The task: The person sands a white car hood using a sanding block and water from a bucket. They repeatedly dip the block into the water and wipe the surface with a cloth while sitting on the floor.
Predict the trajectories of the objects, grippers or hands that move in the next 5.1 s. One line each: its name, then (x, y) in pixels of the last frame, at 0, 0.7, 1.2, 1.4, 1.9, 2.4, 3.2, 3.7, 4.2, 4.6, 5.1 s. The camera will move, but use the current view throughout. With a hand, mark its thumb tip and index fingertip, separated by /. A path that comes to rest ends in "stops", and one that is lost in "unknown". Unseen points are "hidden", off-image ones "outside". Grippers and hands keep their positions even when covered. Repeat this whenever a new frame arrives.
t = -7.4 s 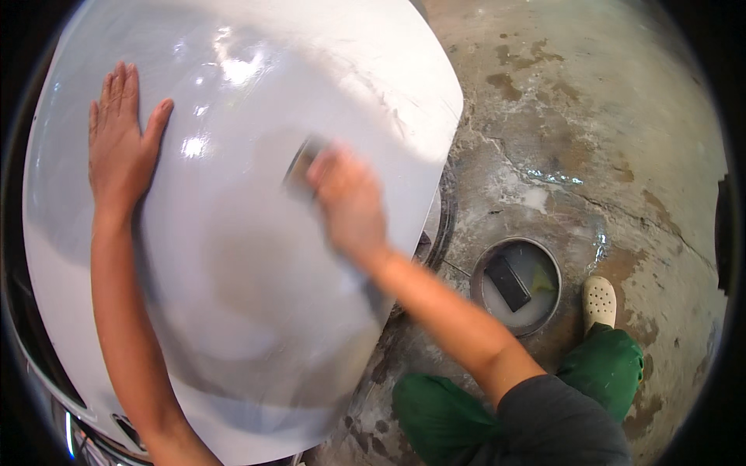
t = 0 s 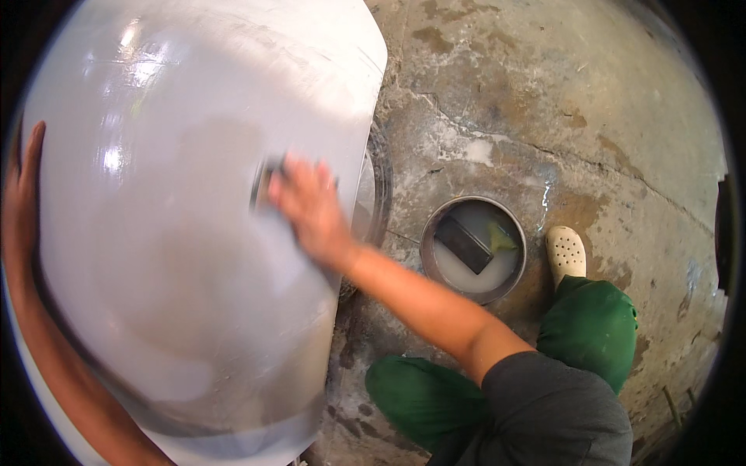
dark sandpaper sheet: (272, 184) (383, 90) (472, 132) (473, 132) (454, 135) stops
thin yellowish sanding block: (272, 184) (385, 90) (475, 132) (476, 132) (456, 135) stops
right hand: (297, 200)/(274, 178) (379, 105)/(387, 88) (466, 139)/(472, 128) (468, 140)/(472, 131) (454, 142)/(457, 137) stops

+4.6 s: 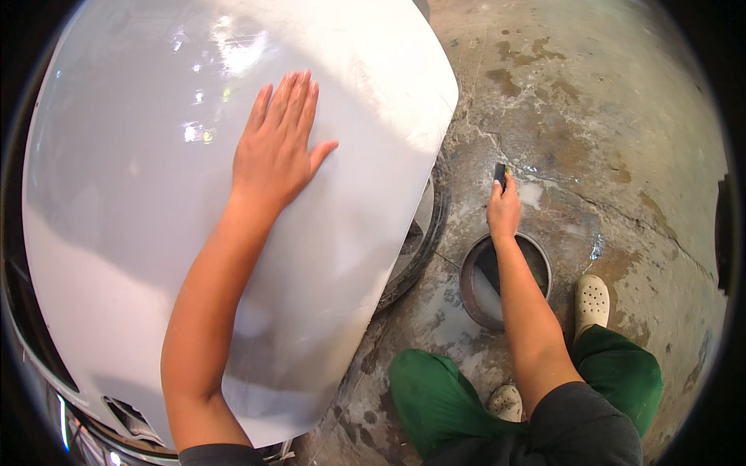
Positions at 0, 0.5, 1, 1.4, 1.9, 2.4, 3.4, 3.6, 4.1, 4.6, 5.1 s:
dark sandpaper sheet: (500, 175) (502, 174) (501, 176) (502, 177) (508, 186) (476, 256) (509, 258) (488, 254) (472, 252) (478, 247) (487, 270)
black rectangular sanding block: (488, 266) (488, 266) (488, 266) (488, 266) (488, 266) (488, 266) (515, 253) (499, 254) (465, 272) (497, 263) (480, 296)
thin yellowish sanding block: (504, 175) (507, 174) (506, 176) (507, 177) (512, 184) (485, 237) hidden hidden hidden hidden hidden
left hand: (330, 143)/(314, 86) (291, 228)/(269, 172) (305, 144)/(283, 86) (333, 63)/(294, 21) (418, 233)/(415, 195) (475, 252)/(472, 242) (502, 259)/(503, 257) (478, 255)/(485, 241) (457, 249)/(466, 235) (458, 247)/(466, 241) (477, 254)/(481, 254)
right hand: (499, 182)/(506, 176) (501, 181)/(508, 174) (500, 183)/(507, 176) (501, 182)/(509, 175) (507, 180)/(512, 174) (491, 237)/(491, 241) (529, 254)/(543, 231) (523, 249)/(529, 228) (498, 247)/(498, 237) (531, 228)/(521, 240) (504, 262)/(509, 279)

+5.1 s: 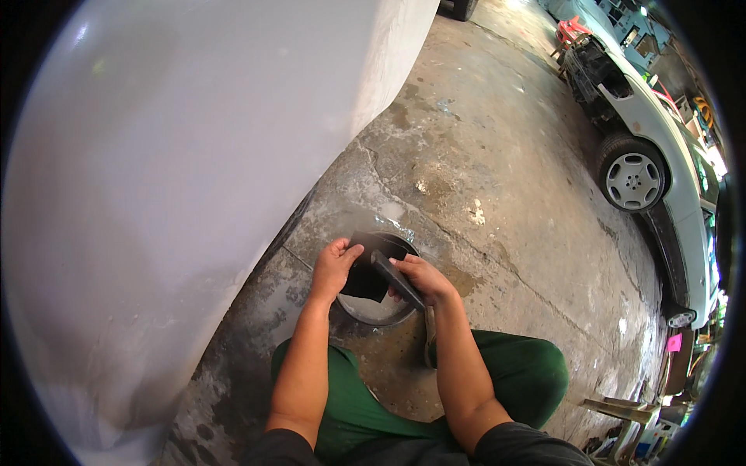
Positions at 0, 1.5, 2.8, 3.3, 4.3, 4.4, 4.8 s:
dark sandpaper sheet: (367, 266) (373, 246) (372, 272) (357, 135) (332, 154) (310, 169) (325, 146)
black rectangular sanding block: (396, 280) (386, 238) (377, 272) (396, 134) (389, 146) (368, 157) (386, 138)
left hand: (360, 247)/(362, 250) (353, 240)/(369, 239) (343, 251)/(326, 246) (333, 281)/(325, 277) (333, 275)/(322, 266) (330, 273)/(319, 264) (337, 277)/(327, 264)
right hand: (390, 259)/(391, 276) (362, 262)/(388, 227) (369, 275)/(377, 274) (357, 134)/(363, 129) (330, 160)/(345, 147) (306, 176)/(324, 159) (313, 158)/(334, 141)

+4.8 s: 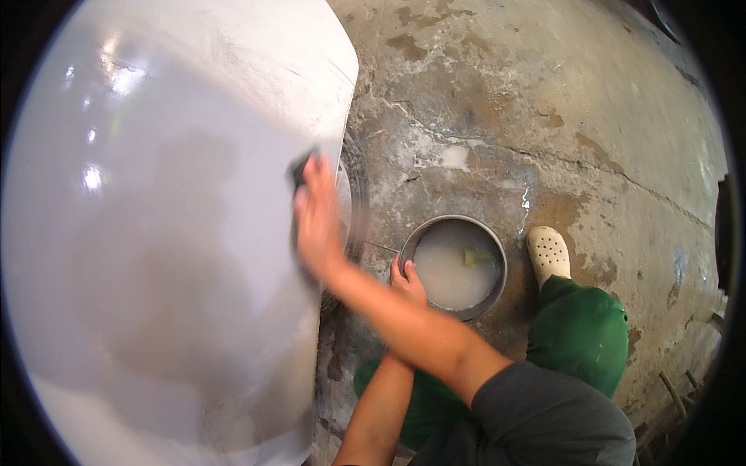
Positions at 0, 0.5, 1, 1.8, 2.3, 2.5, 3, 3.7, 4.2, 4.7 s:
dark sandpaper sheet: (303, 175) (260, 243) (240, 250) (318, 130) (335, 135) (267, 270) (298, 174) (240, 269) (329, 153) (291, 168)
black rectangular sanding block: (303, 175) (260, 243) (240, 250) (318, 130) (335, 135) (267, 270) (298, 174) (240, 269) (329, 153) (291, 168)
right hand: (298, 196)/(311, 160) (262, 267)/(250, 232) (250, 254)/(230, 232) (312, 140)/(326, 110) (333, 142)/(344, 121) (273, 289)/(266, 255) (294, 195)/(305, 161) (259, 295)/(243, 266) (317, 166)/(330, 146) (285, 192)/(301, 160)

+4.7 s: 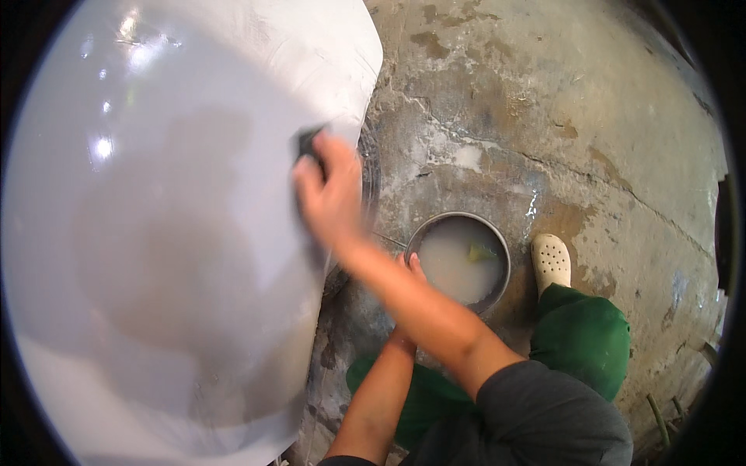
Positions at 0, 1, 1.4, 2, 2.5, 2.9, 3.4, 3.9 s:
dark sandpaper sheet: (309, 148) (243, 194) (256, 210) (292, 163) (248, 226) (245, 222) (311, 158) (358, 143)
black rectangular sanding block: (309, 148) (243, 194) (256, 210) (292, 163) (248, 226) (245, 222) (311, 158) (358, 143)
right hand: (301, 171)/(320, 140) (257, 220)/(247, 193) (273, 233)/(260, 209) (283, 186)/(297, 156) (256, 259)/(254, 220) (256, 241)/(258, 201) (302, 179)/(318, 149) (355, 131)/(366, 123)

